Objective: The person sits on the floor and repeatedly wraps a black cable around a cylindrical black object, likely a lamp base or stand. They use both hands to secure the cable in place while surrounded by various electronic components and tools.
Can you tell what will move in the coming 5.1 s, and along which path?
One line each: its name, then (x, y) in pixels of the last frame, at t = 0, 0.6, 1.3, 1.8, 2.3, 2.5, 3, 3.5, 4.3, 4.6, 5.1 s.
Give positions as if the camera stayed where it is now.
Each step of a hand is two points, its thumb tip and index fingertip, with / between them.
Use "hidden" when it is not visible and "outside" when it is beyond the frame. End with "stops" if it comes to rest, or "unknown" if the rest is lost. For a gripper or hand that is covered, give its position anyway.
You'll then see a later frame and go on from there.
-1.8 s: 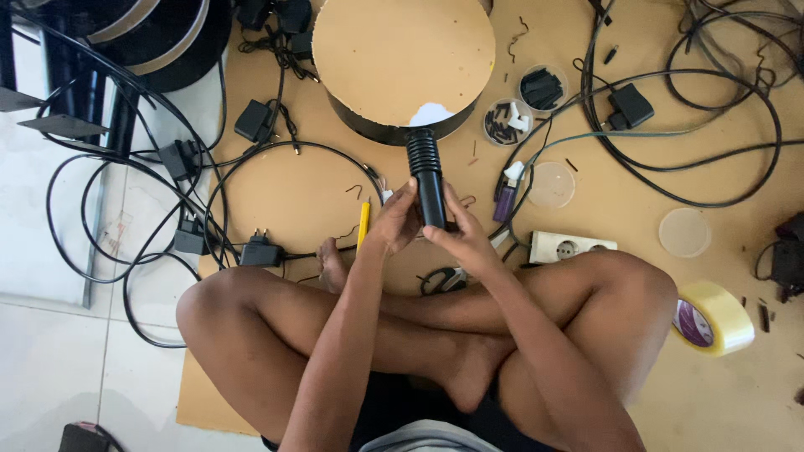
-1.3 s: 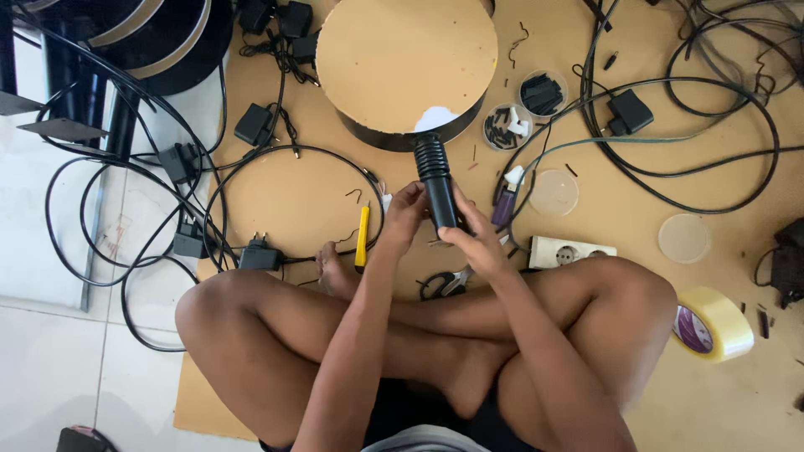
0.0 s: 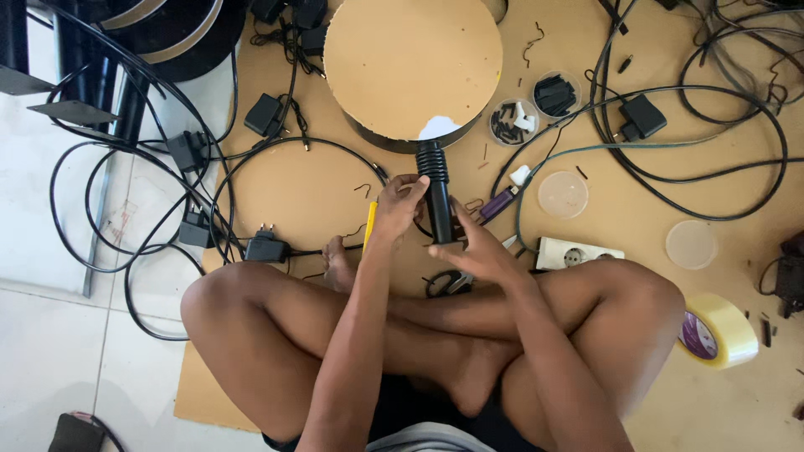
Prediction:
long black cable: (427, 181) (432, 230) (426, 255) (431, 230) (435, 188) (438, 193) (450, 188) (452, 184) (460, 183) (458, 181) (455, 176)
left hand: (429, 176)/(421, 182) (431, 177)/(425, 183) (435, 184)/(427, 187) (435, 181)/(424, 186) (434, 181)/(428, 188) (426, 178)/(429, 187) (431, 183)/(448, 187) (429, 179)/(443, 190) (432, 183)/(439, 188) (432, 174)/(436, 180) (430, 182)/(437, 180)
right hand: (424, 246)/(451, 196) (468, 263)/(468, 261) (428, 272)/(432, 268) (426, 244)/(436, 214) (434, 214)/(439, 198) (434, 198)/(443, 197) (448, 185)/(452, 185) (448, 183)/(452, 180) (459, 179)/(459, 176) (459, 184)/(459, 180) (463, 188)/(459, 173)

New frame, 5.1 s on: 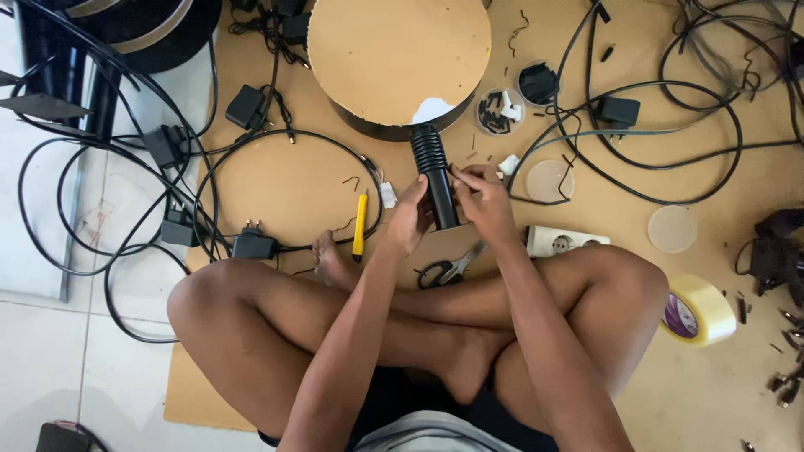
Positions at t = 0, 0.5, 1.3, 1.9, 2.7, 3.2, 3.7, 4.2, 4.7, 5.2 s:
long black cable: (450, 168) (448, 173) (464, 233) (428, 241) (434, 208) (444, 197) (448, 196) (450, 191) (454, 183) (463, 174)
left hand: (423, 175)/(430, 173) (427, 173)/(435, 166) (430, 170)/(443, 183) (436, 183)/(445, 195) (436, 183)/(442, 191) (436, 207)/(432, 182) (428, 198)/(413, 155) (427, 188)/(423, 144) stops
right hand: (457, 180)/(453, 165) (453, 193)/(440, 172) (465, 233)/(470, 247) (431, 261)/(430, 246) (431, 224)/(442, 212) (445, 209)/(455, 208) (447, 200)/(456, 200) (448, 195)/(455, 196) (451, 183)/(455, 182) (459, 172)/(457, 169)

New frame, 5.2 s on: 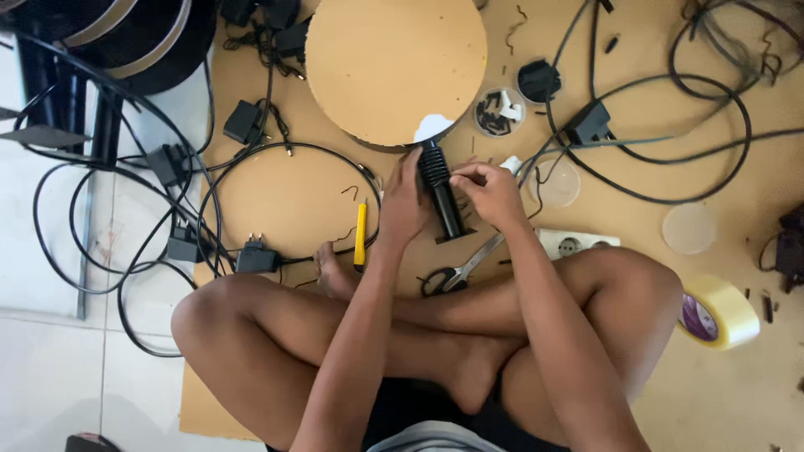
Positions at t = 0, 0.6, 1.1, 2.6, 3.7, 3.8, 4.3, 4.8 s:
round tan-topped drum with black tube stand: (400, 92) (404, 88) (401, 84) (398, 75) (409, 76) (408, 76) (402, 77) (402, 77)
long black cable: (460, 176) (467, 179) (458, 181) (452, 172) (446, 178) (446, 177) (449, 184) (425, 175)
left hand: (424, 196)/(418, 146) (432, 180)/(434, 185) (424, 178)/(428, 182) (416, 177)/(431, 183) (445, 168)/(438, 179) (442, 169)/(436, 178) (416, 174)/(424, 194) (417, 171)/(428, 189)
right hand: (455, 174)/(453, 171) (455, 177)/(459, 172) (453, 182)/(455, 178) (456, 171)/(454, 167) (444, 184)/(438, 183) (443, 186)/(438, 185) (445, 187)/(437, 189) (427, 218)/(436, 187)

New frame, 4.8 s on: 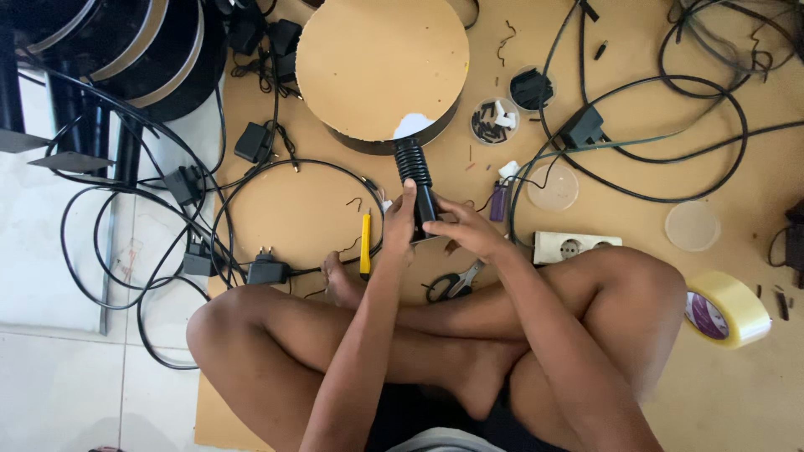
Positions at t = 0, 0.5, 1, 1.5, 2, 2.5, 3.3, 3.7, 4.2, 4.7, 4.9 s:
round tan-topped drum with black tube stand: (386, 92) (387, 90) (383, 93) (378, 94) (379, 97) (380, 98) (379, 109) stops
long black cable: (418, 183) (417, 182) (418, 190) (406, 194) (416, 204) (405, 207) (399, 191) (408, 200) (416, 208) (424, 215) (429, 216)
black power adapter: (582, 127) (582, 127) (569, 132) (550, 138) (529, 141) (435, 213) (413, 228) (417, 233) (408, 252) (400, 269) (423, 270)
left hand: (410, 180)/(423, 197) (414, 176)/(422, 190) (421, 189)/(424, 196) (410, 197)/(406, 199) (408, 214)/(412, 225) (390, 224)/(386, 231) (394, 185)/(401, 203) (402, 194)/(413, 208) (409, 230)/(415, 246) (447, 274)/(448, 240) (481, 290)/(492, 261)
right hand: (419, 223)/(429, 194) (437, 227)/(430, 193) (452, 225)/(441, 192) (459, 223)/(443, 190) (458, 223)/(442, 187) (456, 223)/(451, 196) (441, 231)/(427, 196) (429, 229)/(450, 180) (425, 198)/(414, 195) (411, 202)/(407, 196) (404, 195)/(411, 192)

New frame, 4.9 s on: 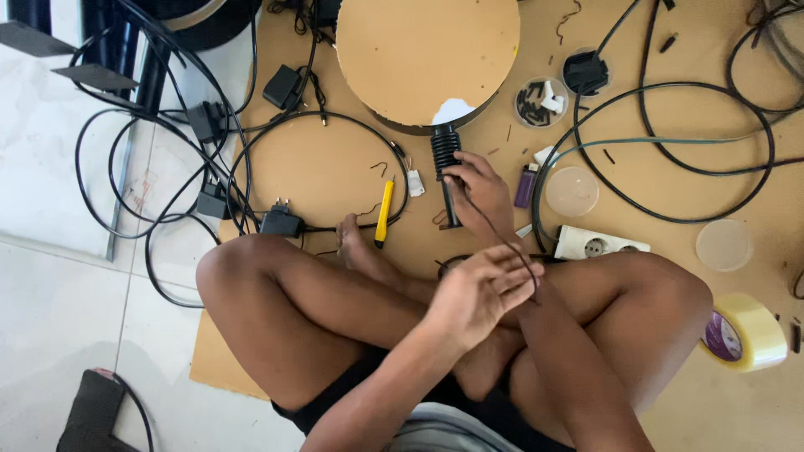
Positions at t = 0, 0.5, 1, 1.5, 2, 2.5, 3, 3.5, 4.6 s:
round tan-topped drum with black tube stand: (430, 75) (428, 74) (428, 76) (427, 75) (428, 76) (424, 78) (425, 81) (421, 91) (422, 79)
long black cable: (464, 192) (474, 167) (474, 167) (474, 171) (472, 174) (471, 175) (460, 216) (436, 243) (438, 266)
black power adapter: (443, 247) (491, 258) (491, 258) (491, 258) (491, 258) (491, 258) hidden hidden (482, 258)
left hand: (508, 275)/(520, 248) (426, 188)/(436, 188) (439, 173)/(445, 180) (457, 172)/(452, 181) (446, 170)/(443, 179) (442, 176)/(446, 184) (449, 184)/(446, 200) (445, 186)/(449, 197) (443, 172)/(438, 203)
right hand: (440, 166)/(446, 164) (470, 164)/(461, 159) (467, 167)/(469, 163) (469, 171)/(472, 167) (474, 170)/(476, 166) (481, 167)/(485, 164) (446, 225)/(443, 220) (432, 248)/(424, 243) (487, 255)/(487, 248)

